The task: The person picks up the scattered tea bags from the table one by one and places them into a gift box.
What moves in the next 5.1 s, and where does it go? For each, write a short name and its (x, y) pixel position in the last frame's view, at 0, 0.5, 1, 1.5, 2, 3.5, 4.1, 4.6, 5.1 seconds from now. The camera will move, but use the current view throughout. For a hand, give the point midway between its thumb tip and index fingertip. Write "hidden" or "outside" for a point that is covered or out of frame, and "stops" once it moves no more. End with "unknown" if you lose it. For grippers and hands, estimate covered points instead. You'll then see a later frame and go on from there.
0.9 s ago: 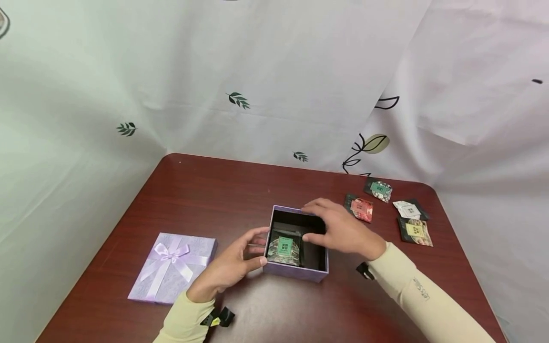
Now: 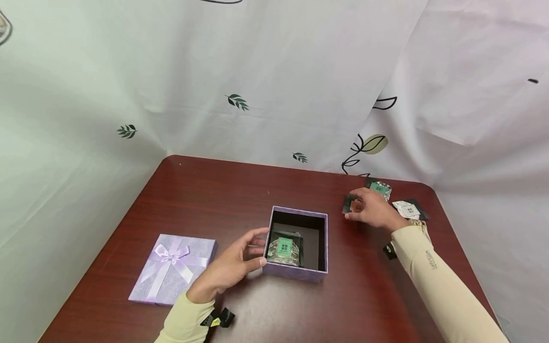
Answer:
red tea bag: (354, 205) (355, 206) (354, 206) (354, 207) (355, 206) (292, 227) (280, 245) stops
right hand: (347, 206) (352, 209) (353, 209) (352, 209) (353, 208) (283, 229) (272, 246) (273, 251) (277, 240)

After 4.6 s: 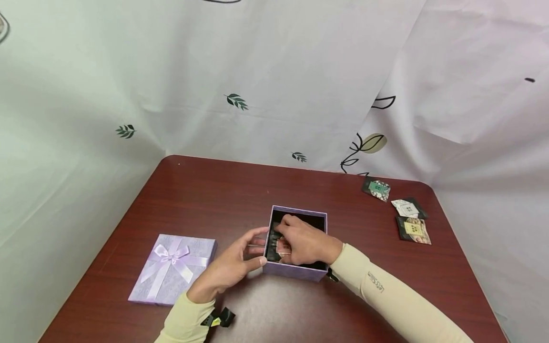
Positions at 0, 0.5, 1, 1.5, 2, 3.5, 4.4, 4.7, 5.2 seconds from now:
yellow tea bag: (413, 230) (413, 230) (413, 230) (413, 230) hidden (414, 223) (383, 203) (355, 206) (303, 220)
right hand: (273, 250) (276, 240) (304, 221) (351, 210) (393, 210) (414, 230) (382, 206) (355, 209) (301, 225)

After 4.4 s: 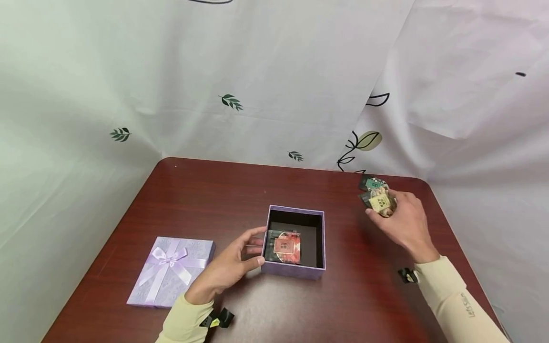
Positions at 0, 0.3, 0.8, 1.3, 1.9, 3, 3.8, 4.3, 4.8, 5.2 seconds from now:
yellow tea bag: (379, 200) (351, 204) (300, 219) (281, 236) (278, 242) stops
right hand: (379, 203) (351, 207) (298, 224) (277, 240) (272, 249) (301, 217) (367, 192) (395, 194) (405, 204) (407, 206)

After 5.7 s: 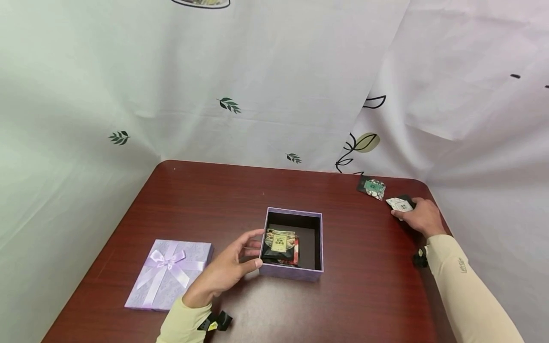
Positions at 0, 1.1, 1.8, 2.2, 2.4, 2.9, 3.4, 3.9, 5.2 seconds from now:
white tea bag: (401, 205) (354, 186) (306, 209) (285, 229) (280, 236) (278, 242) stops
right hand: (405, 207) (355, 187) (306, 210) (283, 229) (279, 236) (276, 245) (280, 233) (308, 198) (370, 186)

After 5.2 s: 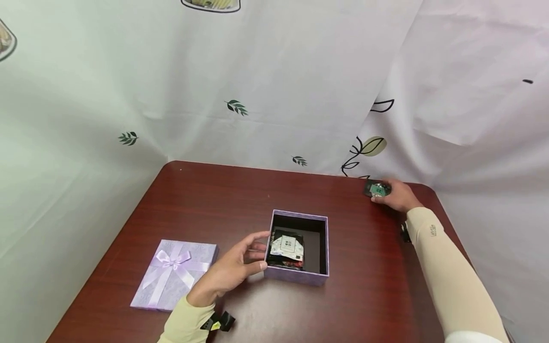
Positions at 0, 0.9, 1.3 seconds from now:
green tea bag: (377, 190) (373, 186) (363, 176)
right hand: (376, 190) (373, 188) (362, 178)

